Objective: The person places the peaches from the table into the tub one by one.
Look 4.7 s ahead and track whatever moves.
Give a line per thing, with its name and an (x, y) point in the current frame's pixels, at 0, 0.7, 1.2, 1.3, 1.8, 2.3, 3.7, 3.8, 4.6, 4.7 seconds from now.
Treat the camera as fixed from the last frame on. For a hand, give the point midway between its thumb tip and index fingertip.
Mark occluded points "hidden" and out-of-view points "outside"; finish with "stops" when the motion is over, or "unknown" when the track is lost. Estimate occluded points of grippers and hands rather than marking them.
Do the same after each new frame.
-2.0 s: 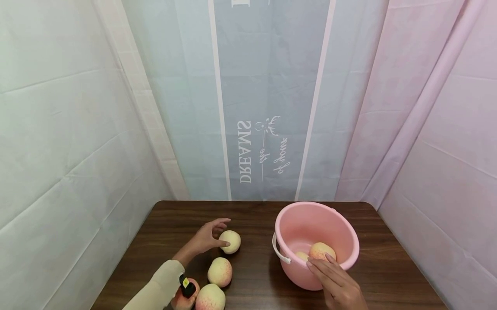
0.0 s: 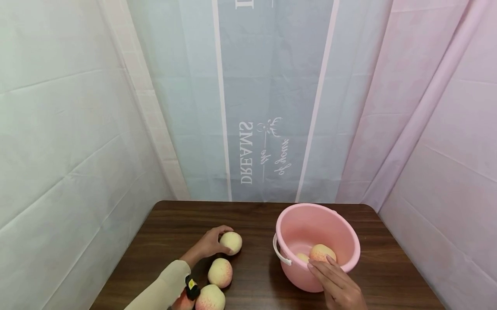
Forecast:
pale yellow peach: (231, 243) (230, 239) (230, 238) (230, 239) (230, 234) (232, 224) (242, 211) (242, 211) (250, 209) (251, 209)
left hand: (236, 244) (235, 240) (235, 240) (235, 239) (234, 235) (236, 225) (245, 212) (245, 212) (254, 210) (256, 210)

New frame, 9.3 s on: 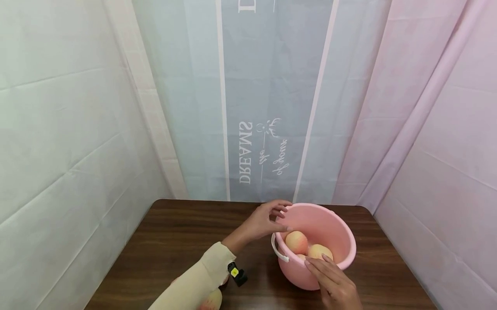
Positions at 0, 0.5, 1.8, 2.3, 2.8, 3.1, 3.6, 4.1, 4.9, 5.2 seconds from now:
left hand: (296, 220) (290, 219) (273, 218) (265, 219) (261, 225) (258, 226) (251, 229) (242, 236) (229, 242) (224, 243)

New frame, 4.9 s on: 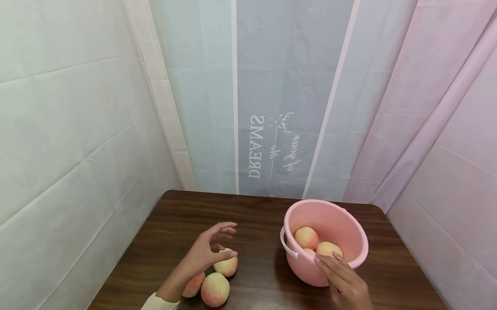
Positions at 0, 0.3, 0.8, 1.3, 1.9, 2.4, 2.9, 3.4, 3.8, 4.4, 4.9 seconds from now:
left hand: (239, 240) (234, 241) (224, 244) (217, 248) (208, 255) (202, 259) (200, 263) (195, 267) (193, 269) (191, 274) (193, 278)

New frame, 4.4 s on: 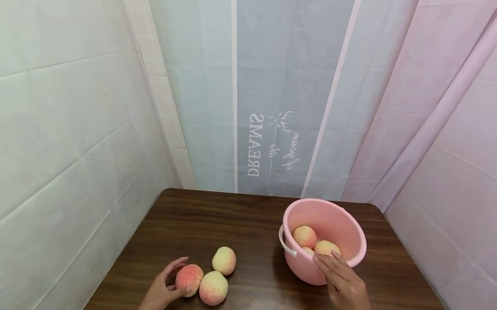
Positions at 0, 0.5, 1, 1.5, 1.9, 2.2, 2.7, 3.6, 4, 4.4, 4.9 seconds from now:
red-blushed peach: (189, 280) (189, 279) (189, 279) (189, 273) (190, 268) (192, 266) (197, 259) (210, 243) (214, 237) (221, 233) (232, 228)
left hand: (190, 273) (192, 276) (191, 278) (191, 271) (192, 267) (194, 264) (198, 259) (212, 243) (215, 237) (223, 233) (235, 228)

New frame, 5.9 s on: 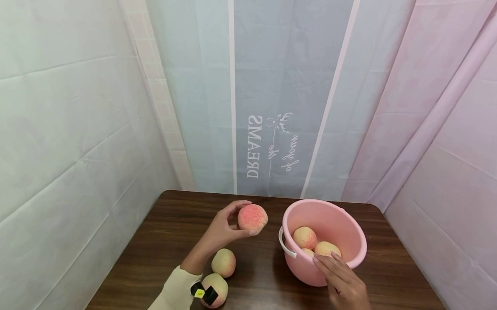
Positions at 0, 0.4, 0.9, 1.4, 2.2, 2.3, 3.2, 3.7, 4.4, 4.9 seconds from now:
red-blushed peach: (252, 219) (258, 215) (266, 214) (276, 214) (289, 216) (290, 216) (297, 219) (302, 219) (310, 222) (328, 246)
left hand: (256, 219) (262, 215) (271, 213) (281, 214) (295, 216) (296, 216) (302, 219) (307, 220) (315, 223) (315, 221)

